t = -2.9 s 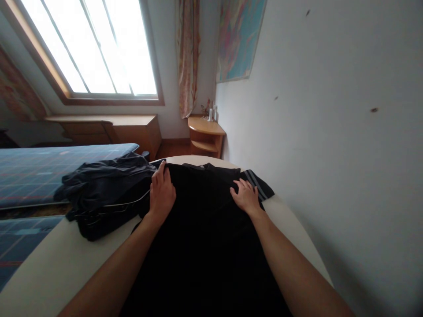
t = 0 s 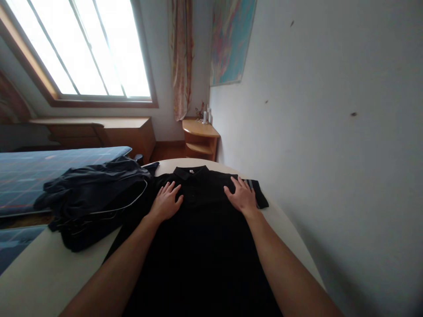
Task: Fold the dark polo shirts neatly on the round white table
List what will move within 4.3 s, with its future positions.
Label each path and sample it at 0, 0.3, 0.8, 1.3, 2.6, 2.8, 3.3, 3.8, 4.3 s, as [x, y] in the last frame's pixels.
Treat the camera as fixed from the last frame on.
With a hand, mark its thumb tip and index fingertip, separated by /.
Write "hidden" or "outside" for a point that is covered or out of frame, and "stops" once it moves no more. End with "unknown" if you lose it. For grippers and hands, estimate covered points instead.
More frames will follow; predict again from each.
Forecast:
right hand: [226, 187]/[232, 178] [229, 185]/[242, 180] [243, 187]/[251, 185] [256, 186]/[251, 180] [210, 191]/[215, 190] [205, 201]/[212, 186] [216, 192]/[220, 181] [209, 200]/[215, 198] [209, 196]/[208, 200]

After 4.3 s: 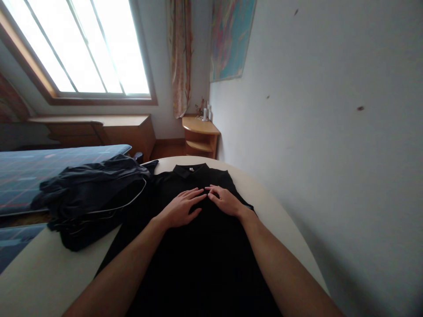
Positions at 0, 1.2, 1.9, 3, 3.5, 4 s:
left hand: [199, 208]/[207, 195] [205, 211]/[211, 197] [205, 212]/[213, 197] [207, 208]/[210, 192] [207, 198]/[209, 184] [200, 197]/[201, 182]
right hand: [209, 194]/[208, 198] [210, 202]/[212, 194] [215, 191]/[219, 178] [233, 182]/[233, 184] [242, 190]/[247, 196] [241, 190]/[245, 191]

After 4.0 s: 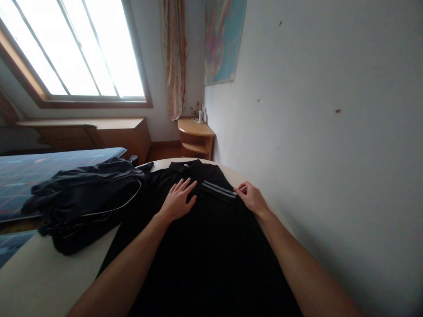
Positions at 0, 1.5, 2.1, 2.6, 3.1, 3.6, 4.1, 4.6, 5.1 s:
black polo shirt with gray-striped cuffs: [192, 238] [181, 239] [180, 240] [179, 240] [179, 241] [181, 239] [186, 233] [183, 246] [174, 250]
left hand: [195, 197]/[196, 182] [199, 198]/[205, 197] [194, 193]/[197, 193] [193, 192]/[196, 192] [193, 193]/[198, 189] [198, 191]/[194, 180] [199, 180]/[194, 171] [198, 207]/[204, 197] [205, 289]/[214, 277]
right hand: [235, 189]/[239, 190] [205, 218]/[204, 211] [200, 241]/[196, 218] [204, 273]/[191, 234] [199, 256]/[189, 251] [200, 231]/[196, 211] [208, 220]/[204, 203] [208, 239]/[214, 244] [207, 217]/[207, 218]

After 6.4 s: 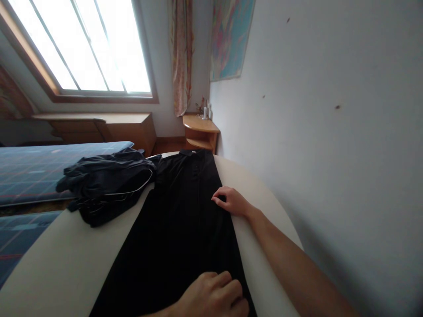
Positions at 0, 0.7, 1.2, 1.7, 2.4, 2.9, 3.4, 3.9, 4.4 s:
black polo shirt with gray-striped cuffs: [184, 231] [185, 230] [188, 228] [193, 233] [197, 226] [195, 220] [193, 219] [195, 222] [197, 228]
left hand: [245, 305]/[236, 305] outside/[264, 308] [233, 300]/[253, 277] unknown
right hand: [214, 199]/[212, 201] [215, 197]/[211, 193] [210, 196]/[209, 184] [218, 190]/[217, 186] [215, 173]/[217, 171] [218, 165]/[220, 166] [211, 167]/[217, 163] [213, 163]/[217, 160] [210, 170]/[217, 169]

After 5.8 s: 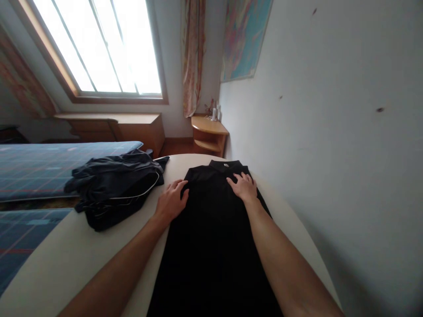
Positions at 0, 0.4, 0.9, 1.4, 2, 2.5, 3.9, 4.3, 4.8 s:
left hand: [186, 189]/[186, 182] [180, 193]/[178, 183] [184, 185]/[187, 181] [187, 193]/[184, 192] [174, 184]/[178, 176] [196, 196]/[192, 176] [183, 203]/[189, 196] [177, 201]/[188, 195] [178, 201]/[190, 198]
right hand: [228, 178]/[234, 174] [232, 176]/[233, 173] [229, 177]/[229, 175] [228, 178]/[228, 177] [228, 179]/[228, 177] [228, 179]/[228, 177] [213, 181]/[213, 176] [215, 184]/[212, 179] [202, 174]/[199, 169]

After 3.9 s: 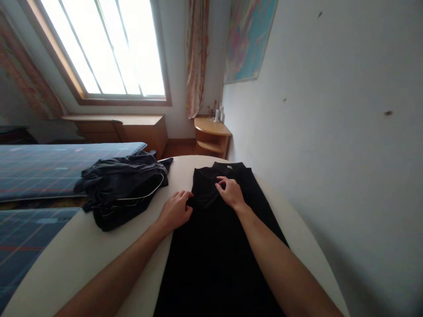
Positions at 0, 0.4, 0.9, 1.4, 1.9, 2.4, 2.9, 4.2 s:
black polo shirt with gray-striped cuffs: [222, 240] [221, 238] [221, 233] [222, 229] [221, 231] [222, 229] [222, 230] [221, 235]
left hand: [188, 205]/[194, 198] [182, 203]/[193, 196] [182, 203]/[194, 199] [182, 202]/[192, 199] [186, 199]/[188, 199] [183, 198]/[185, 196] [185, 201]/[193, 199] [188, 200]/[189, 198]
right hand: [217, 183]/[217, 178] [219, 186]/[215, 181] [206, 176]/[203, 171] [198, 171]/[197, 165] [200, 176]/[205, 169] [200, 168]/[201, 170] [195, 175]/[195, 172] [188, 183]/[195, 176]

